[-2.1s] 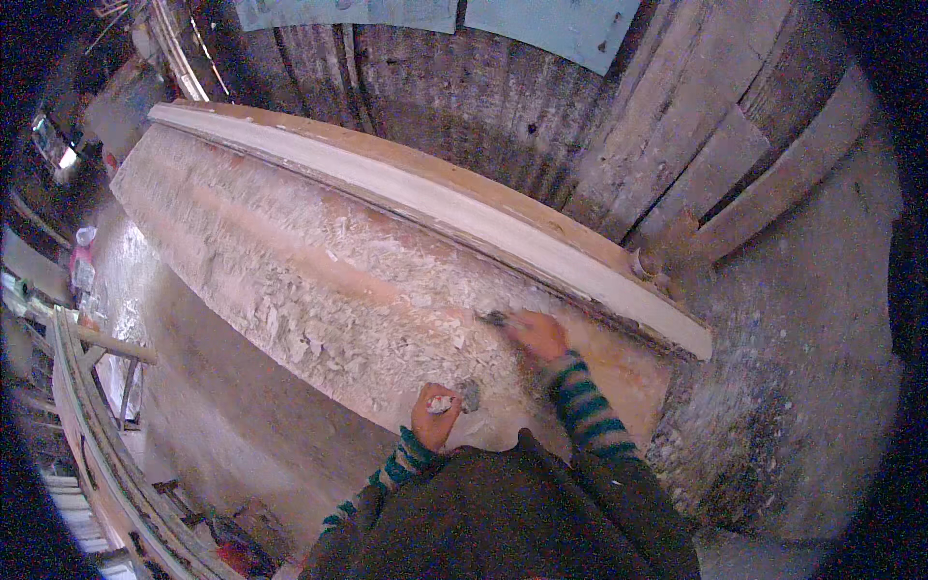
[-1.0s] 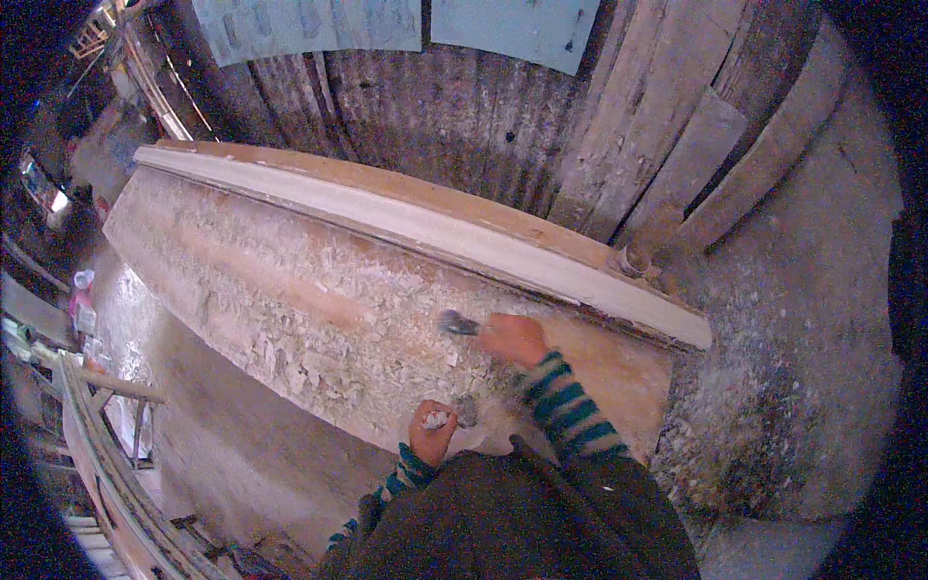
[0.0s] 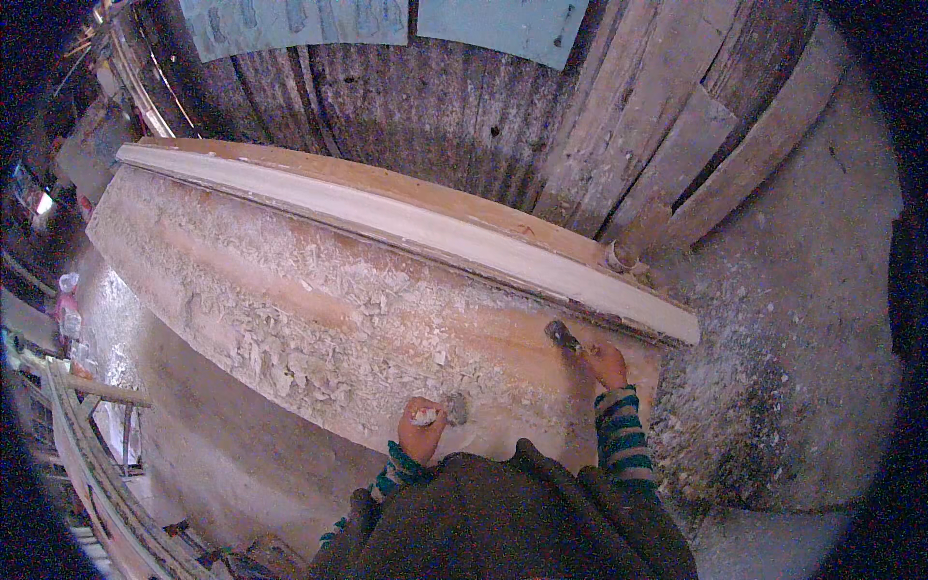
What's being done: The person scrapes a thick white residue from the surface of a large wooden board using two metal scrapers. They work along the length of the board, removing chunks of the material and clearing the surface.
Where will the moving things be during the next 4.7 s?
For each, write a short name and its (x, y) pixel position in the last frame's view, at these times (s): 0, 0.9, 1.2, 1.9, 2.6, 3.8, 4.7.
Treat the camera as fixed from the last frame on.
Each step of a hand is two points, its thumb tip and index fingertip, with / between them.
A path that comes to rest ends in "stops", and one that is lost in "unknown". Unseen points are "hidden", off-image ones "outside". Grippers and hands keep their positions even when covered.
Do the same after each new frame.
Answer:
wide grey scraper with white-crusted handle: (445, 412) (591, 357) (586, 339) (606, 364) (504, 335) (463, 365) (388, 426)
narrow dark-bladed scraper: (567, 341) (641, 408) (632, 443) (617, 423) (633, 413) (613, 424) (543, 409)
left hand: (443, 413)/(436, 412) (592, 352)/(585, 349) (584, 334)/(576, 334) (600, 360)/(597, 356) (497, 339)/(496, 332) (460, 362)/(454, 360) (379, 429)/(374, 426)
right hand: (580, 355)/(587, 353) (641, 423)/(643, 427) (631, 460)/(632, 462) (620, 442)/(627, 438) (638, 429)/(643, 423) (620, 436)/(625, 431) (548, 415)/(560, 410)

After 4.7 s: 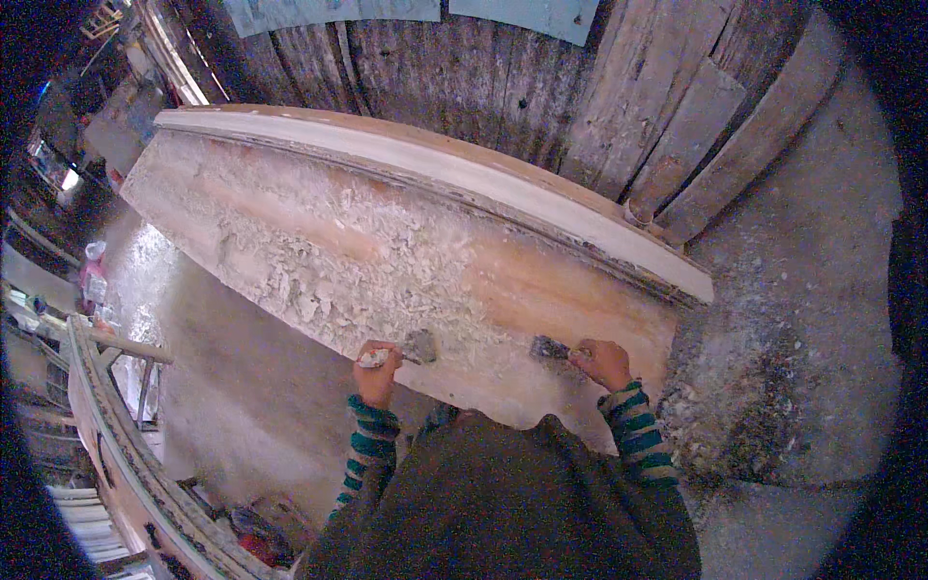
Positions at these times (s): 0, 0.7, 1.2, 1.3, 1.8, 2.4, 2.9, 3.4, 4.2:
wide grey scraper with white-crusted handle: (405, 349) (436, 351) (392, 340) (406, 352) (420, 373) stops
narrow dark-bladed scraper: (557, 349) (544, 373) (504, 351) (514, 350) (524, 359) (501, 352) (492, 355) (497, 339) (500, 342)
left hand: (396, 352)/(392, 349) (430, 351)/(425, 348) (388, 343)/(383, 341) (398, 356)/(393, 354) (415, 378)/(410, 375) (413, 380)/(407, 378) (412, 386)/(405, 382) (417, 385)/(412, 381) (411, 380)/(408, 375)
right hand: (561, 354)/(573, 352) (556, 379)/(567, 377) (517, 364)/(526, 359) (526, 366)/(536, 362) (532, 371)/(545, 368) (508, 363)/(522, 360) (500, 366)/(514, 362) (503, 354)/(518, 345) (510, 354)/(525, 349)

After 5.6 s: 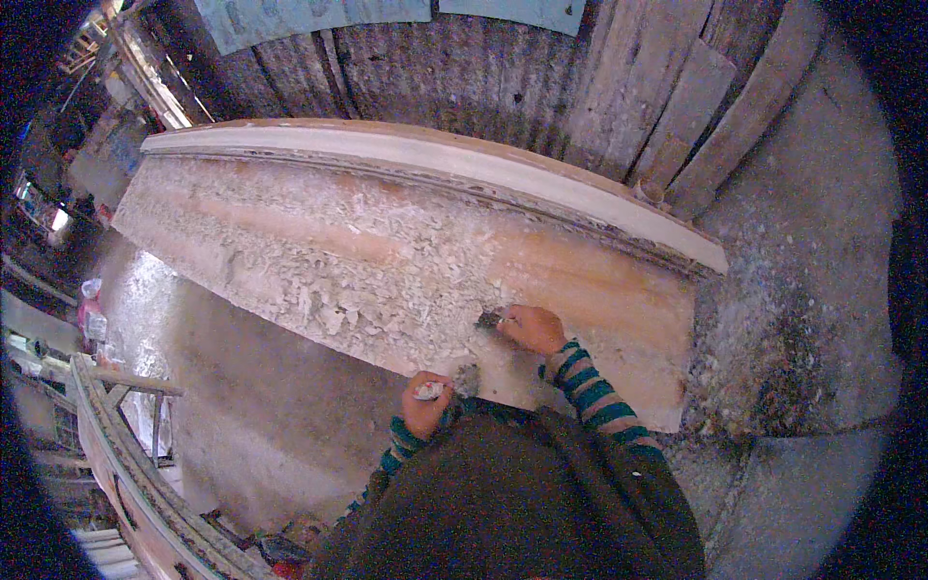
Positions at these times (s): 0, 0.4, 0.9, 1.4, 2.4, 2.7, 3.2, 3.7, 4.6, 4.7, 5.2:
wide grey scraper with white-crusted handle: (451, 383) (494, 374) (428, 288) (419, 269) (486, 380) (382, 302) (385, 336) (410, 348) (409, 350) (411, 349) (396, 359)
narrow dark-bladed scraper: (493, 320) (468, 295) (601, 366) (591, 386) (569, 378) (548, 395) (488, 323) (497, 315) (490, 327) (494, 348) (485, 355)
left hand: (450, 386)/(446, 382) (501, 374)/(498, 369) (430, 292)/(427, 291) (420, 266)/(416, 265) (477, 381)/(471, 377) (381, 308)/(378, 306) (380, 340)/(375, 337) (406, 351)/(401, 347) (405, 352)/(401, 348) (406, 350)/(402, 346) (394, 363)/(389, 360)
right hand: (502, 325)/(513, 321) (480, 308)/(493, 297) (608, 380)/(619, 378) (603, 400)/(611, 395) (581, 389)/(590, 382) (561, 409)/(569, 402) (495, 339)/(510, 338) (497, 330)/(511, 332) (496, 345)/(508, 344) (498, 362)/(509, 361) (491, 371)/(502, 365)

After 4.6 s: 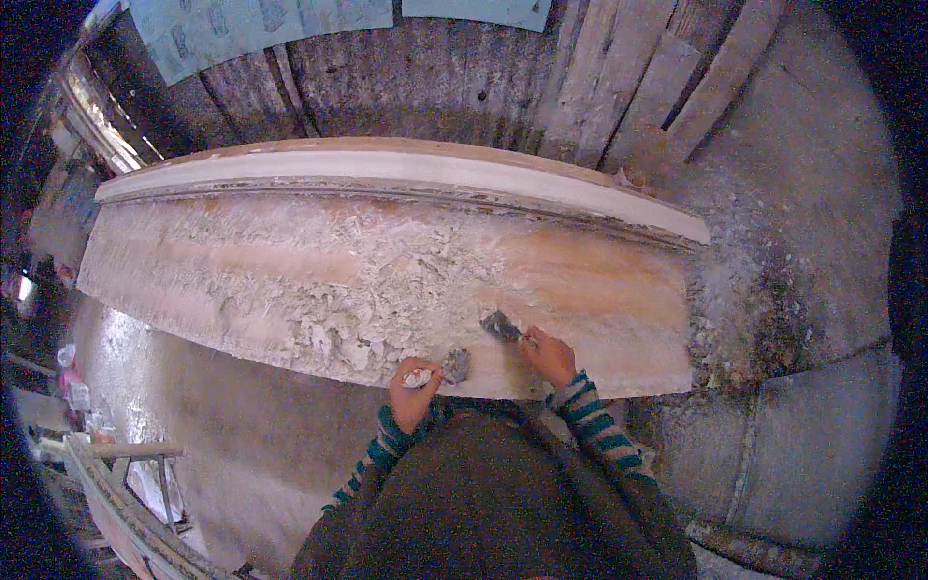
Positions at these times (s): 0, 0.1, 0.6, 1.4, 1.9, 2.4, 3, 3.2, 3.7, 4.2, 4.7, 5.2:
wide grey scraper with white-crusted handle: (442, 371) (444, 370) (430, 383) (496, 379) (450, 305) (356, 260) (454, 284) (374, 275) (417, 352) (398, 344) (410, 331) (399, 330)
narrow dark-bladed scraper: (509, 331) (517, 350) (512, 359) (558, 375) (569, 371) (587, 374) (616, 334) (610, 341) (494, 322) (495, 337) (488, 327) (487, 324)
left hand: (438, 374)/(433, 371) (440, 372)/(434, 369) (428, 387)/(422, 385) (489, 380)/(485, 376) (448, 308)/(443, 305) (365, 262)/(364, 259) (451, 283)/(445, 282) (378, 269)/(376, 269) (413, 355)/(408, 356) (394, 351)/(388, 349) (406, 336)/(399, 333) (393, 335)/(388, 331)
right hand: (520, 347)/(528, 344) (525, 363)/(533, 360) (522, 373)/(529, 365) (570, 382)/(581, 380) (580, 390)/(586, 387) (598, 390)/(603, 387) (629, 347)/(631, 344) (622, 354)/(624, 350) (510, 336)/(511, 329) (502, 349)/(507, 340) (493, 351)/(500, 348) (492, 340)/(498, 339)

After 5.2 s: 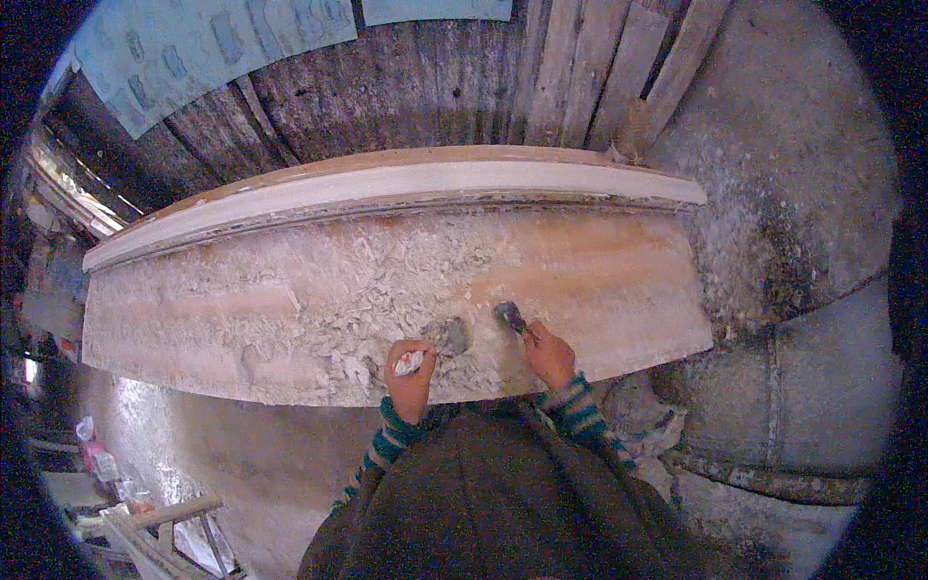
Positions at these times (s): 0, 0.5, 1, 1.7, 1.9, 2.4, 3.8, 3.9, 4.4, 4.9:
wide grey scraper with white-crusted handle: (436, 345) (425, 348) (396, 351) (491, 385) (462, 364) (331, 321) (291, 343) (247, 339) (287, 422) (249, 375)
narrow dark-bladed scraper: (516, 320) (537, 326) (523, 381) (496, 322) (570, 324) (584, 357) (530, 374) (535, 377) (435, 372) (264, 323)
left hand: (432, 350)/(426, 348) (425, 354)/(418, 352) (392, 359)/(385, 357) (482, 391)/(477, 391) (456, 361)/(452, 362) (328, 315)/(324, 316) (288, 351)/(283, 348) (252, 346)/(246, 343) (281, 428)/(269, 436) (256, 380)/(251, 383)
right hand: (524, 336)/(529, 333) (551, 343)/(557, 336) (537, 389)/(540, 383) (509, 326)/(516, 314) (587, 332)/(592, 324) (598, 370)/(600, 365) (541, 376)/(553, 366) (550, 383)/(559, 375) (444, 375)/(452, 365) (282, 330)/(297, 319)

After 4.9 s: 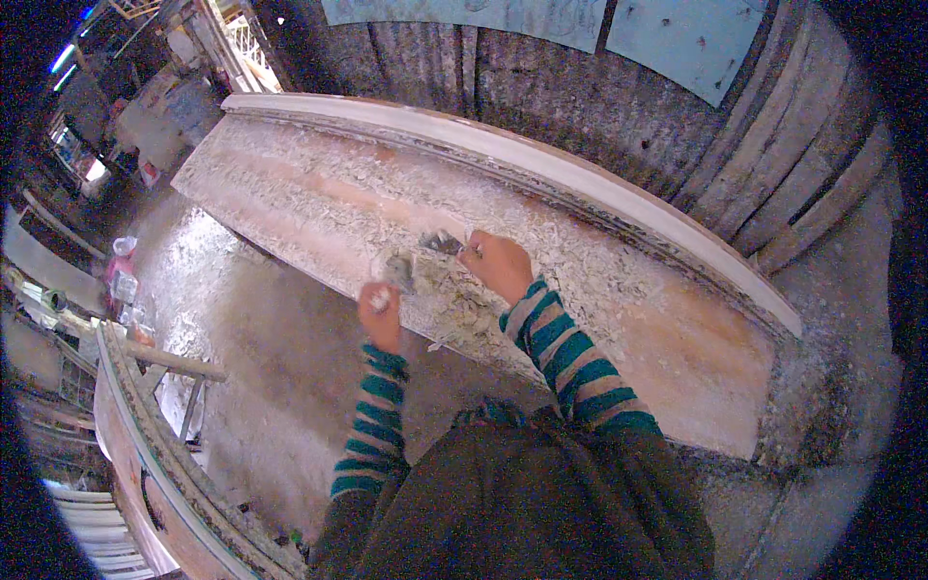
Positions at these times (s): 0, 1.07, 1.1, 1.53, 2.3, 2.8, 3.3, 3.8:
wide grey scraper with white-crusted handle: (393, 283) (408, 236) (394, 232) (494, 326) (540, 364) (560, 375) (567, 355) (530, 279)
narrow dark-bladed scraper: (450, 245) (461, 242) (453, 236) (636, 349) (631, 355) (631, 355) (614, 341) (610, 316)
left hand: (396, 291)/(391, 291) (408, 244)/(402, 243) (400, 241)/(393, 240) (487, 325)/(482, 321) (536, 362)/(529, 360) (556, 373)/(549, 369) (563, 353)/(557, 351) (527, 285)/(521, 283)
right hand: (466, 260)/(481, 259) (475, 264)/(486, 265) (474, 258)/(486, 259) (644, 361)/(653, 363) (643, 364)/(649, 364) (636, 365)/(641, 364) (618, 347)/(624, 345) (620, 328)/(628, 325)

